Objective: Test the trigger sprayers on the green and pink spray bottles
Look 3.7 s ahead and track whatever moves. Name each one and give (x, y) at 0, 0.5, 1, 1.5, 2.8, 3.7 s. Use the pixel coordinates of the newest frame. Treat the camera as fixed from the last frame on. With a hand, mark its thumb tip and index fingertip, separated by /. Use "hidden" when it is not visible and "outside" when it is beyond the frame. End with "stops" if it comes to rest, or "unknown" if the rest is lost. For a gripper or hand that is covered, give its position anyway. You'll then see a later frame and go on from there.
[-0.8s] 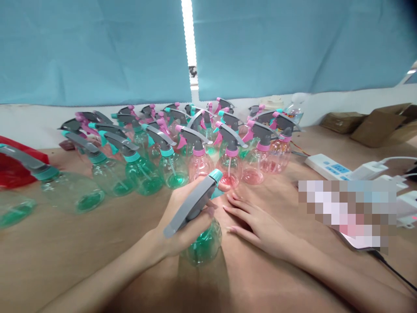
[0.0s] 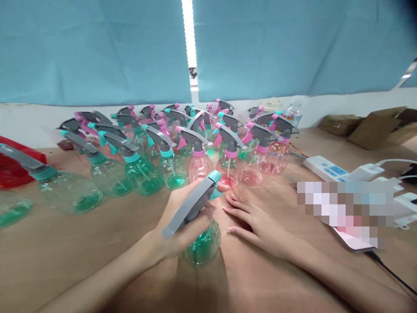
green spray bottle with grey and teal trigger: (199, 229) (199, 229) (199, 229) (198, 229) hidden (145, 272)
right hand: (230, 232)/(223, 209) (230, 232)/(223, 209) (230, 231)/(224, 209) (230, 233)/(224, 209) (231, 232)/(223, 209) (148, 306)/(154, 247)

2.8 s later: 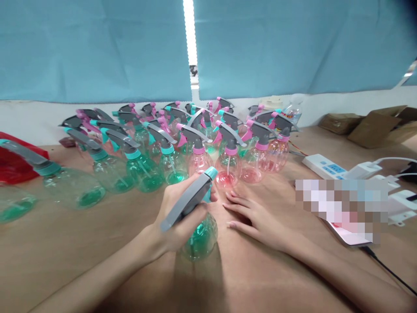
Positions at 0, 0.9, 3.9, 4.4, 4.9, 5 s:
green spray bottle with grey and teal trigger: hidden (162, 250) (65, 210) (68, 195) (70, 191) (62, 193)
green spray bottle with grey and teal trigger: (71, 182) (71, 182) (29, 196) outside outside outside
right hand: (230, 227)/(222, 205) (150, 294)/(156, 240) (21, 237)/(54, 188) (36, 214)/(56, 175) (35, 205)/(54, 170) (31, 211)/(45, 173)

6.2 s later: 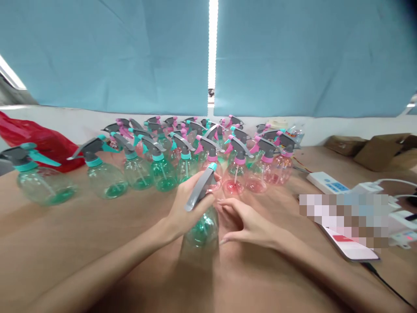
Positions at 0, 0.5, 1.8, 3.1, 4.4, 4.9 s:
left hand: (212, 194)/(220, 184) (202, 195)/(207, 195) unknown
right hand: (222, 244)/(217, 206) (223, 235)/(220, 210) (229, 224)/(223, 210) stops

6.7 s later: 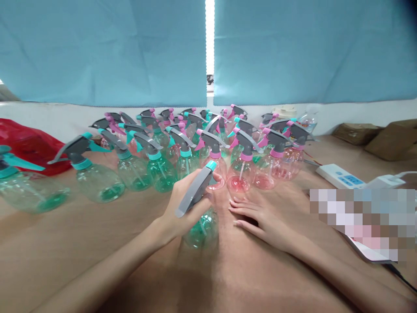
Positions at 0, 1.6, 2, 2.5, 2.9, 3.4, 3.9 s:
green spray bottle with grey and teal trigger: (200, 217) (113, 255) (16, 247) (48, 206) (55, 196) (56, 182) (56, 182)
left hand: (208, 198)/(217, 183) (135, 237)/(130, 206) (10, 245)/(21, 228) (46, 198)/(39, 195) (51, 189)/(42, 185) (54, 184)/(47, 180) (64, 204)/(71, 196)

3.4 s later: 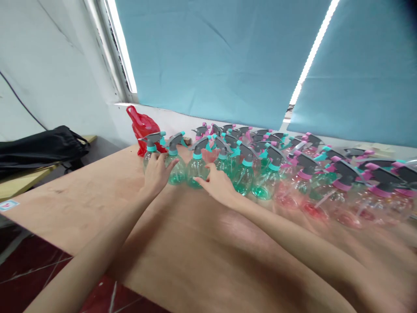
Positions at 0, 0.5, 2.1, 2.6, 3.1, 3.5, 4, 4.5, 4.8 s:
green spray bottle with grey and teal trigger: (223, 163) (223, 163) (226, 162) (232, 167) (237, 182) (268, 207) (349, 237) (341, 230) (333, 221)
pink spray bottle with grey and pink trigger: (397, 200) (397, 200) (411, 195) outside stops
left hand: (177, 159)/(170, 155) (195, 174)/(192, 170) (230, 167)/(221, 167) (245, 171)/(220, 167) (248, 187)/(223, 183) (279, 216)/(251, 202) (357, 244)/(341, 200) (380, 224)/(384, 206) (344, 213)/(350, 207)
right hand: (197, 178)/(205, 167) (229, 172)/(232, 177) (397, 200)/(412, 191) outside (354, 218)/(338, 213) (358, 222)/(341, 214) (367, 279)/(329, 218) (337, 271)/(319, 210) (335, 273)/(306, 219)

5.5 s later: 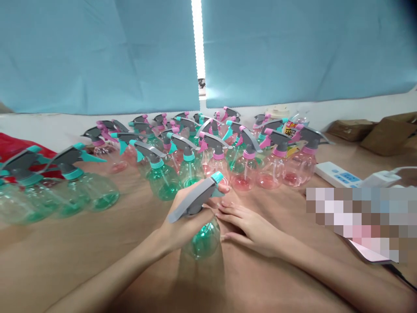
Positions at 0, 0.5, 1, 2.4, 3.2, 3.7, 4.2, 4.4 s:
green spray bottle with grey and teal trigger: (201, 223) (209, 219) (213, 218) (212, 221) (217, 228) stops
left hand: (217, 209)/(227, 194) (221, 206)/(232, 198) (226, 204)/(227, 204) (223, 214)/(232, 190) (230, 219)/(242, 192) (230, 221)/(243, 195) (233, 221)/(245, 198) (231, 223)/(244, 199)
right hand: (224, 242)/(215, 215) (229, 225)/(216, 215) (232, 216)/(221, 208) (233, 218)/(221, 210) stops

